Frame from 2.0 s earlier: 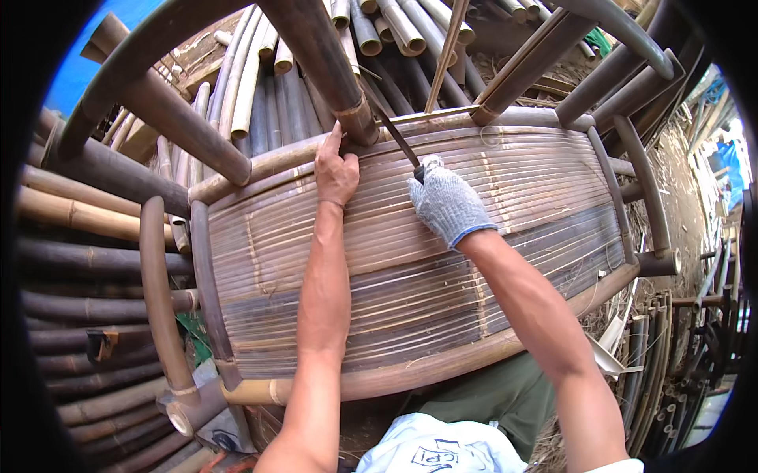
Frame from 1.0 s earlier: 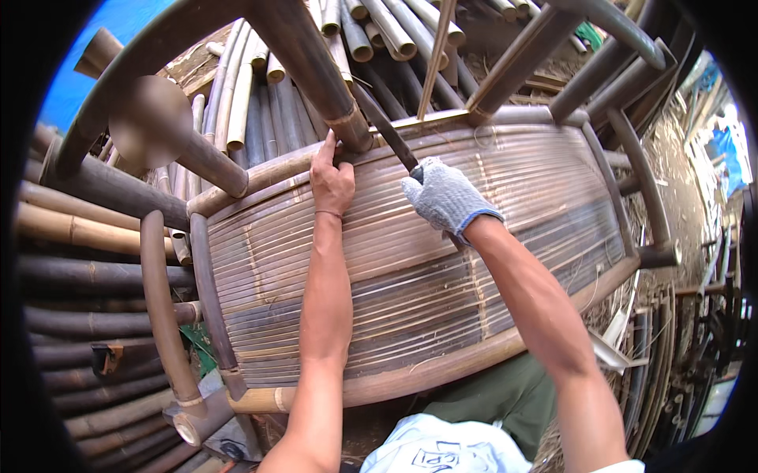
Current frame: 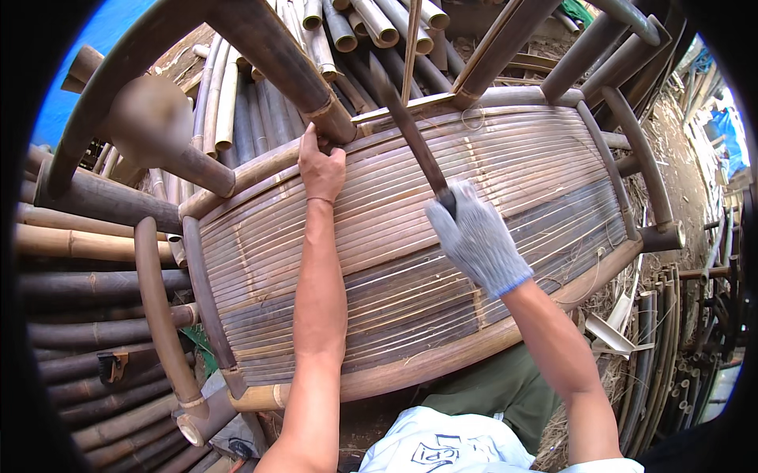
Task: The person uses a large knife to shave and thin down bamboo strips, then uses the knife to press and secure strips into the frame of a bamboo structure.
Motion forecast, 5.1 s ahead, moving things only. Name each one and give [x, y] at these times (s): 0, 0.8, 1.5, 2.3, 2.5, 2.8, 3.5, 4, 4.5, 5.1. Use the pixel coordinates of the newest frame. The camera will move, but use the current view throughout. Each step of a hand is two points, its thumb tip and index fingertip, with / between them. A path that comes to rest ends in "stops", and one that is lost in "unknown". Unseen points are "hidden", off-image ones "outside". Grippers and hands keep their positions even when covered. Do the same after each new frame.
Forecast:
large knife with wooden handle: [412, 136] [382, 121] [538, 192] [551, 189] [551, 189] [551, 189] [452, 173] [381, 134] [419, 124] [474, 133]
left hand: [336, 146]/[319, 120] [326, 146]/[314, 118] [293, 36]/[256, 46] [289, 29]/[265, 42] [434, 97]/[376, 55] [508, 130]/[489, 90] [336, 144]/[314, 125] [337, 145]/[316, 123] [320, 146]/[307, 125] [364, 148]/[357, 112]
right hand: [429, 211]/[446, 206] [395, 183]/[418, 186] [543, 239]/[553, 228] outside outside/[501, 2] [506, 11]/[514, 22] [490, 231]/[483, 189] [403, 175]/[403, 156] [448, 189]/[441, 147] [492, 183]/[488, 150]

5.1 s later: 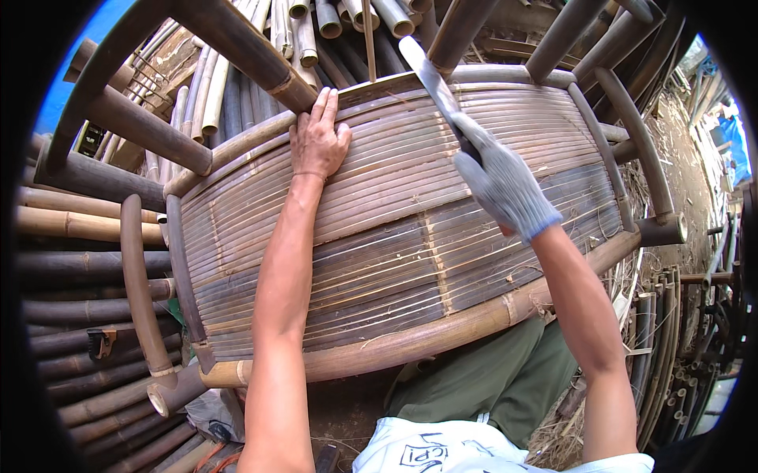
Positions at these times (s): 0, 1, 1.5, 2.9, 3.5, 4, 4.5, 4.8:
large knife with wooden handle: [448, 106] [542, 127] [561, 158] stops
thin copper wire: [403, 97] [403, 97] [370, 31] [397, 65] [405, 117] [390, 88] [395, 90] [405, 97]
left hand: [339, 126]/[333, 91] [303, 84]/[302, 81] [369, 70]/[358, 39] [370, 92]/[372, 91] [353, 49]/[368, 51] [366, 54]/[375, 56] [338, 61]/[329, 46] [349, 72]/[367, 71]
right hand: [463, 156]/[460, 122] [537, 158]/[526, 152] [388, 51]/[385, 49] [390, 89]/[379, 64] [492, 263]/[504, 270] [639, 316]/[659, 290] [415, 104]/[431, 101] [438, 132]/[443, 137]

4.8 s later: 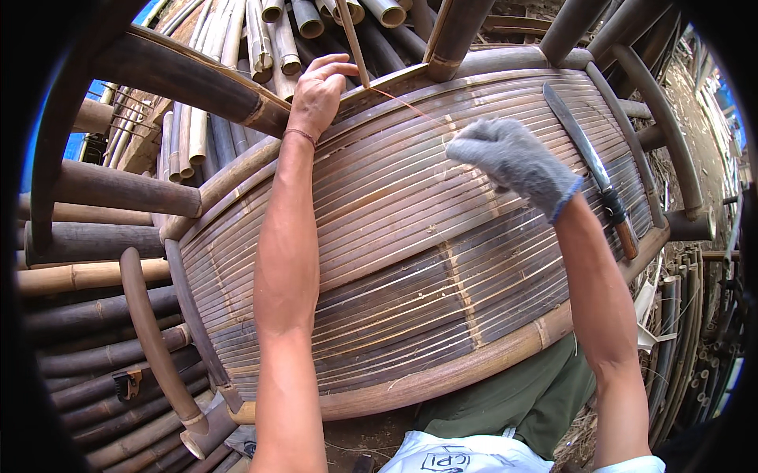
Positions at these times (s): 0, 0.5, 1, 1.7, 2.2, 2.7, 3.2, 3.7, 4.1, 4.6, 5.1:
large knife with wooden handle: [595, 168] [595, 168] [595, 168] [593, 155] [545, 153] [491, 113] [627, 185] [674, 381] [596, 419] [623, 353] [585, 334]
thin copper wire: [409, 106] [403, 91] [398, 120] [479, 240] [479, 240] [479, 240] [479, 240] [479, 240] hidden hidden hidden
left hand: [338, 79]/[359, 73] [368, 86]/[368, 79] [366, 90]/[365, 81] [311, 145]/[270, 136] [271, 114]/[230, 125] [183, 27]/[192, 36] [174, 37]/[156, 53] [617, 333]/[617, 326] [589, 345]/[595, 335] [590, 361]/[585, 354] [567, 373]/[564, 366]
right hand: [454, 146]/[458, 148] [522, 111]/[521, 112] [463, 199]/[466, 197] [605, 223]/[623, 193] [582, 226]/[597, 191] [543, 181]/[536, 144] [627, 268]/[658, 231] [646, 385]/[649, 381] [588, 420]/[591, 416] [611, 375]/[615, 373] [589, 360]/[591, 359]

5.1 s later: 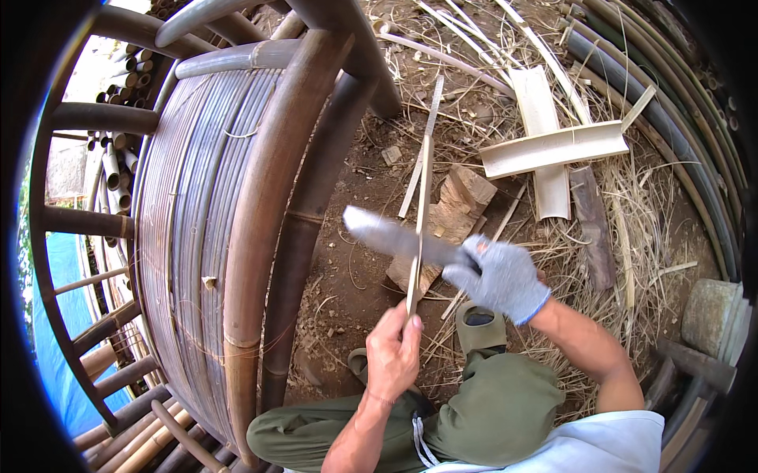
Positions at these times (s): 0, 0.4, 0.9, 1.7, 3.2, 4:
large knife with wooden handle: [415, 245] [460, 182] [447, 191] [491, 186] [441, 221] [560, 193]
flat bamboo strip: [420, 231] [399, 260] [431, 262] [444, 316] [418, 289] [433, 313]
left hand: [415, 318]/[416, 307] [393, 345]/[404, 327] [413, 357]/[415, 328] [414, 350]/[433, 327] [400, 358]/[401, 329] [341, 363]/[340, 334]
right hand: [448, 274]/[474, 261] [489, 225]/[503, 228] [483, 212]/[499, 216] [464, 216]/[467, 232] [464, 273]/[479, 263] [524, 221]/[521, 223]

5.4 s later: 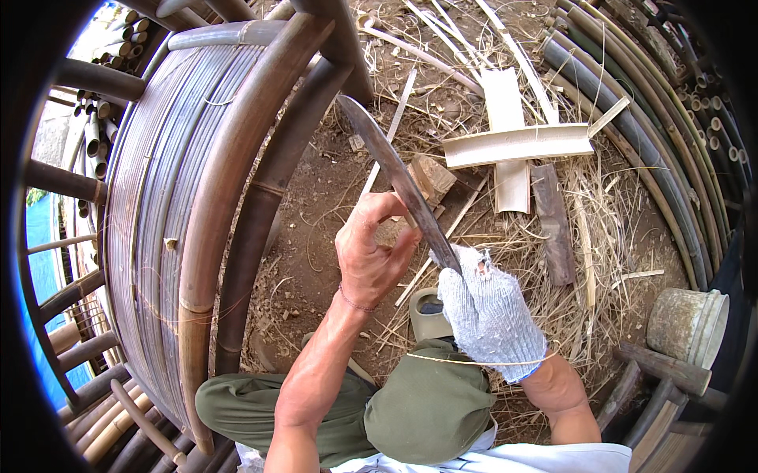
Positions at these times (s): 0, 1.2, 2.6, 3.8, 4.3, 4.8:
large knife with wooden handle: [405, 187] [430, 176] [383, 209] [403, 201] [379, 224] [414, 204]
flat bamboo strip: [391, 231] [440, 191] [394, 227] [395, 222] [385, 230] [388, 226]
thin bamboo sliver: hidden hidden hidden hidden [456, 159] [477, 135]
left hand: [418, 226]/[399, 201] [412, 92]/[409, 90] [323, 268]/[354, 294] [311, 262]/[344, 300] [314, 268]/[343, 307] [311, 260]/[341, 299]
right hand: [443, 283]/[444, 252] [453, 232]/[458, 237] [417, 269]/[429, 261] [422, 241]/[433, 241] [420, 249]/[427, 245] [434, 236]/[446, 239]

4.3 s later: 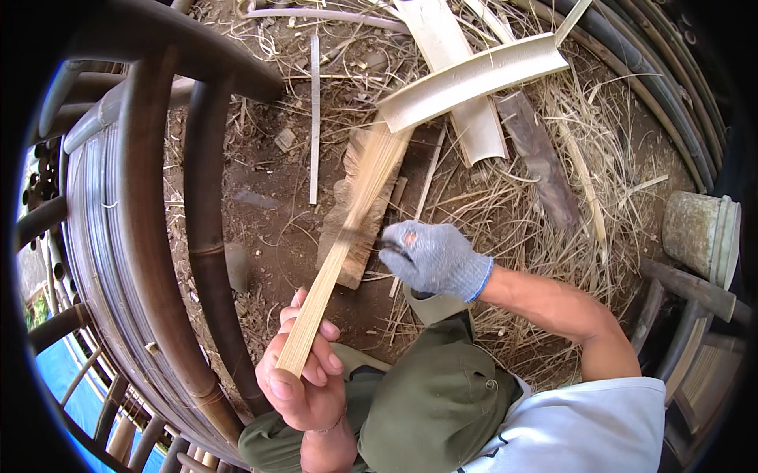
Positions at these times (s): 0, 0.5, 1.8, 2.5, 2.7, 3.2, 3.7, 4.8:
large knife with wooden handle: [338, 231] [373, 185] [404, 178] [351, 210] [326, 321] [361, 120] [319, 292] [300, 241]
flat bamboo strip: [326, 281] [328, 273] [376, 246] [339, 294] [339, 278] [362, 342] [346, 303] [332, 255]
thin bamboo sliver: [381, 160] [415, 90] [402, 140] stops
left hand: [259, 383]/[315, 381] [254, 367]/[311, 372] [383, 297]/[387, 291] [323, 303]/[329, 264] [331, 315]/[334, 273] [344, 382]/[355, 340] [353, 339]/[351, 305] [355, 329]/[356, 306]
right hand: [392, 243]/[400, 233] [407, 214]/[422, 211] [423, 237]/[434, 216] [385, 254]/[394, 231] [375, 328]/[391, 288] [402, 187]/[426, 181] [370, 313]/[388, 273] [359, 282]/[383, 258]

